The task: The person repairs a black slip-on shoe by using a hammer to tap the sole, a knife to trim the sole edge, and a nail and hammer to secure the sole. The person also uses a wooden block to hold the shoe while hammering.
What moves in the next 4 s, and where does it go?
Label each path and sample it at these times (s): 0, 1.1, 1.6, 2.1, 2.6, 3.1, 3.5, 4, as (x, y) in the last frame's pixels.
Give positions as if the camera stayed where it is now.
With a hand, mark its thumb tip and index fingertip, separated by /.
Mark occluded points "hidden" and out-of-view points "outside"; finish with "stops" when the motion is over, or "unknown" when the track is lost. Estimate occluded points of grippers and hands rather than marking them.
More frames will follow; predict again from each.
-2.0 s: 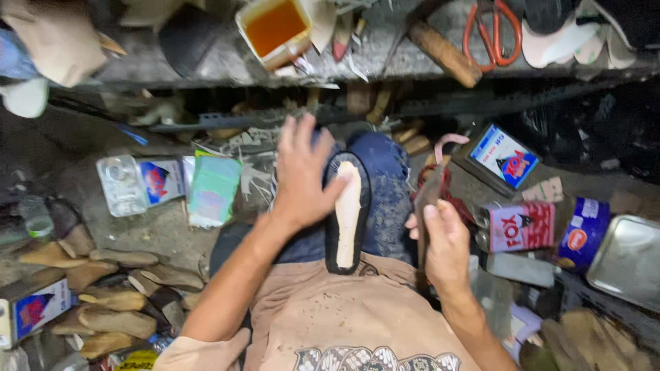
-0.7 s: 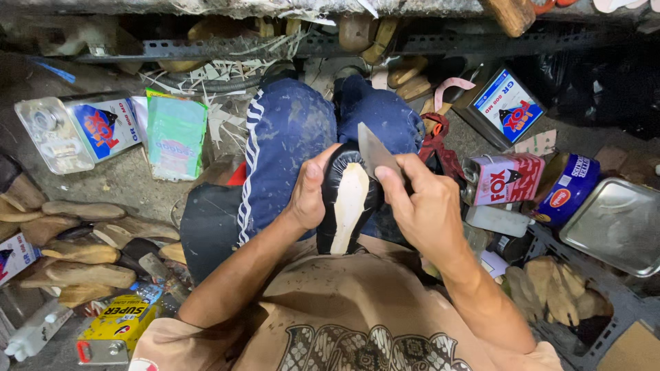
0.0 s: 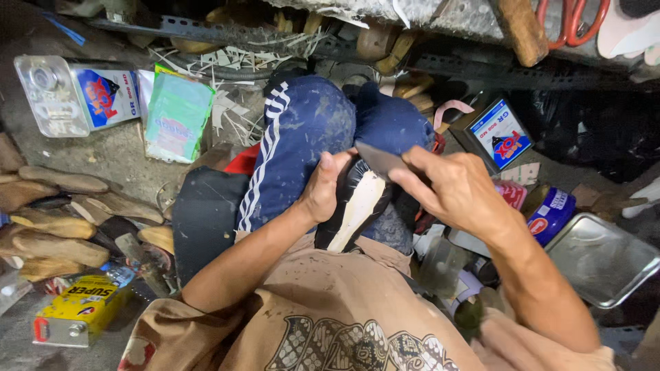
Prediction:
black slip-on shoe on a wooden last: (356, 206) (353, 206) (350, 201) (352, 203) (353, 194) (354, 189) (327, 239) (329, 192)
flat steel shoemaker's knife: (386, 163) (372, 159) (394, 188) outside outside outside outside outside
cobbler's hammer with wooden handle: (521, 29) (521, 29) (521, 29) (521, 29) (530, 59) (473, 184) (501, 25) (480, 55)
left hand: (330, 156)/(382, 160) (315, 152)/(381, 161) (308, 148)/(378, 160) (369, 177)/(373, 158) (376, 176)/(376, 140) (377, 177)/(369, 133) (301, 270)/(276, 236) (327, 228)/(305, 179)
right hand: (398, 170)/(411, 172) (388, 167)/(420, 160) (406, 184)/(426, 178) outside (496, 65)/(500, 40) (432, 166)/(436, 137) (475, 37)/outside outside

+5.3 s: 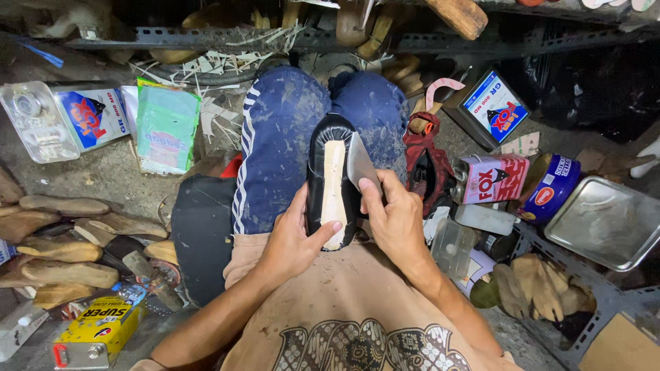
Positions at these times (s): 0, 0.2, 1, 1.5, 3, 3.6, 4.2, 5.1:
black slip-on shoe on a wooden last: (333, 183) (335, 183) (334, 186) (335, 186) (339, 195) (339, 199) (339, 195) (344, 191)
flat steel shoemaker's knife: (363, 167) (364, 156) (363, 144) (359, 127) (338, 136) (330, 144) (387, 136) (425, 60)
left hand: (342, 224)/(318, 177) (343, 223)/(319, 177) (342, 223)/(320, 176) (343, 224)/(322, 176) (342, 228)/(322, 178) (341, 229)/(323, 178) (331, 230)/(315, 185) (348, 201)/(310, 155)
right hand: (367, 182)/(362, 186) (366, 172)/(361, 177) (367, 164)/(367, 173) (365, 154)/(378, 167) (362, 141)/(376, 135) (356, 143)/(369, 135) (405, 140)/(411, 137) (438, 83)/(438, 76)

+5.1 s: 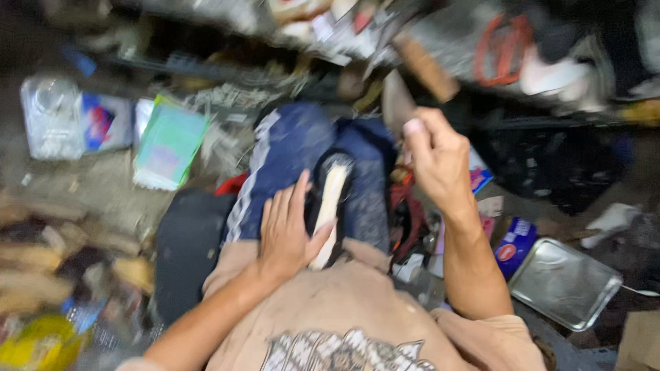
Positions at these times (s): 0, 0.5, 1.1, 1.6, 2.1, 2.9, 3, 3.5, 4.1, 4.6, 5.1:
black slip-on shoe on a wooden last: (329, 208) (316, 213) (315, 215) (323, 207) (334, 194) (324, 193) (325, 189) (324, 186) (292, 196) (221, 190) (212, 189)
flat steel shoemaker's knife: (399, 106) (402, 103) (331, 174) (376, 141) (510, 44) stops
cobbler's hammer with wooden handle: (420, 62) (420, 62) (420, 62) (420, 62) (395, 53) (409, 210) (445, 221) (450, 194) (458, 109) (434, 57) (434, 57)
left hand: (332, 219)/(304, 173) (325, 176)/(314, 161) (312, 175)/(309, 175) (321, 188)/(305, 161) (339, 210)/(330, 142) (332, 210)/(317, 162) (330, 212)/(317, 163) (328, 207)/(313, 162) (283, 206)/(292, 161) (166, 176)/(232, 152) (157, 177)/(206, 158)
right hand: (409, 128)/(409, 123) (410, 126)/(412, 119) (346, 179)/(353, 176) (398, 156)/(404, 147) (409, 52)/(419, 31) (378, 195)/(372, 180) (369, 198)/(362, 185) (421, 188)/(415, 177) (447, 109)/(455, 85) (396, 106)/(401, 82) (346, 215)/(341, 199)

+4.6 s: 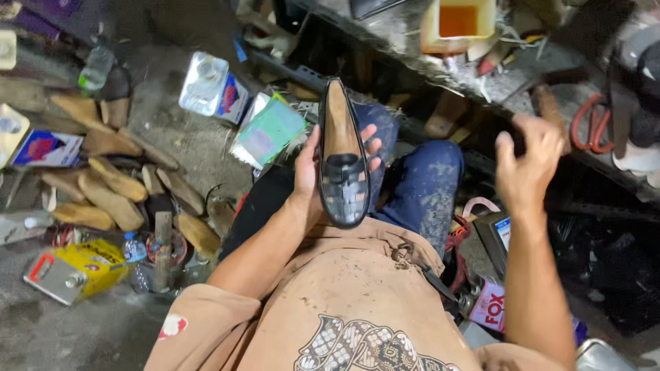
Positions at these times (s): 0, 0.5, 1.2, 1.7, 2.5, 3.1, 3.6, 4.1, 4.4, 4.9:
black slip-on shoe on a wooden last: (342, 155) (334, 153) (414, 239) outside outside hidden hidden hidden hidden hidden
black slip-on shoe on a wooden last: hidden hidden outside outside outside (413, 194) (417, 188) (425, 181) (432, 180) (439, 179)
flat steel shoemaker's knife: (623, 108) (623, 108) (623, 108) (623, 108) (623, 108) (623, 108) (622, 106) (552, 184) (461, 188) (468, 179)
left hand: (317, 126)/(367, 126) (307, 126)/(347, 124) (408, 296)/(444, 278) (384, 191)/(392, 173) (397, 180)/(407, 156) (422, 173)/(427, 143) (426, 172)/(434, 152) (433, 171)/(441, 156) (420, 146)/(448, 157) (421, 144)/(456, 163)
right hand: (505, 136)/(517, 117) (428, 216)/(429, 200) (442, 244)/(421, 232) outside outside (581, 161)/(585, 152) (595, 110)/(619, 107) (550, 190)/(535, 199) (442, 213)/(436, 214) (448, 204)/(444, 213)

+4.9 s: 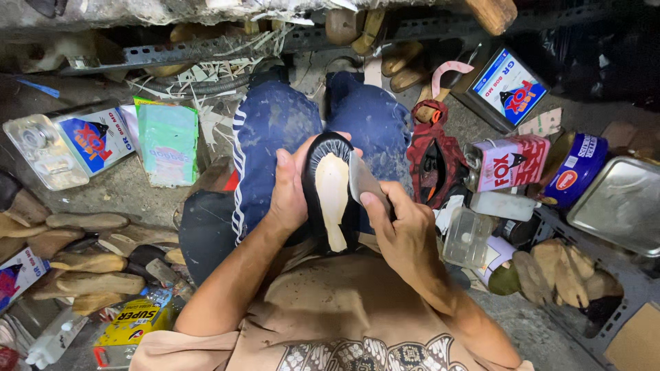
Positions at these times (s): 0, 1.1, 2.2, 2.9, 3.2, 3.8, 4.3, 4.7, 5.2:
black slip-on shoe on a wooden last: (332, 193) (323, 211) (327, 215) (325, 221) (327, 223) (325, 209) (320, 214) (291, 244) (328, 200)
flat steel shoemaker's knife: (366, 183) (354, 190) (331, 159) outside hidden hidden hidden hidden hidden
cobbler's hammer with wooden handle: (492, 14) (492, 14) (492, 14) (492, 14) (492, 14) (455, 253) (461, 172) (532, 40) (426, 37)
left hand: (286, 156)/(354, 138) (291, 166)/(345, 155) (298, 161)/(349, 164) (321, 176)/(355, 149) (286, 150)/(350, 138) (290, 148)/(358, 136) (293, 155)/(353, 145) (235, 232)/(230, 184) (319, 232)/(301, 184)
right hand: (370, 192)/(372, 200) (364, 191)/(377, 203) (358, 166)/(376, 160) outside outside (390, 227)/(396, 218) (398, 160)/(396, 151) (499, 55)/outside outside

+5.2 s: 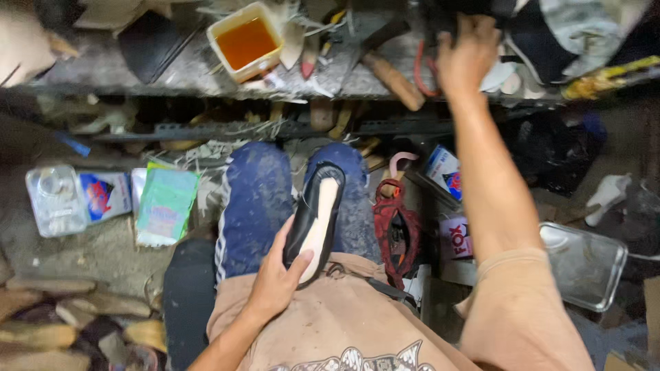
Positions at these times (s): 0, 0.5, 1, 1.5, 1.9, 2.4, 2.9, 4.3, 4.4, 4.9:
flat steel shoemaker's knife: hidden (483, 90) (344, 204) (339, 192) (337, 178) (336, 189) (329, 190) (369, 174) (364, 178) (322, 188)
left hand: (308, 250)/(293, 216) (322, 256)/(307, 227) (333, 257)/(313, 227) (338, 257)/(316, 229) (337, 256)/(317, 231) (334, 258)/(317, 231) (331, 259)/(314, 229) (317, 195)/(306, 184) (317, 190)/(310, 184) (306, 198)/(305, 196)
right hand: (443, 33)/(458, 16) (471, 97)/(472, 97) (349, 214)/(348, 221) (342, 204)/(348, 213) (338, 194)/(346, 205) (339, 199)/(355, 207) (335, 196)/(347, 193) (377, 186)/(374, 182) (369, 190)/(368, 187) (335, 193)/(342, 191)

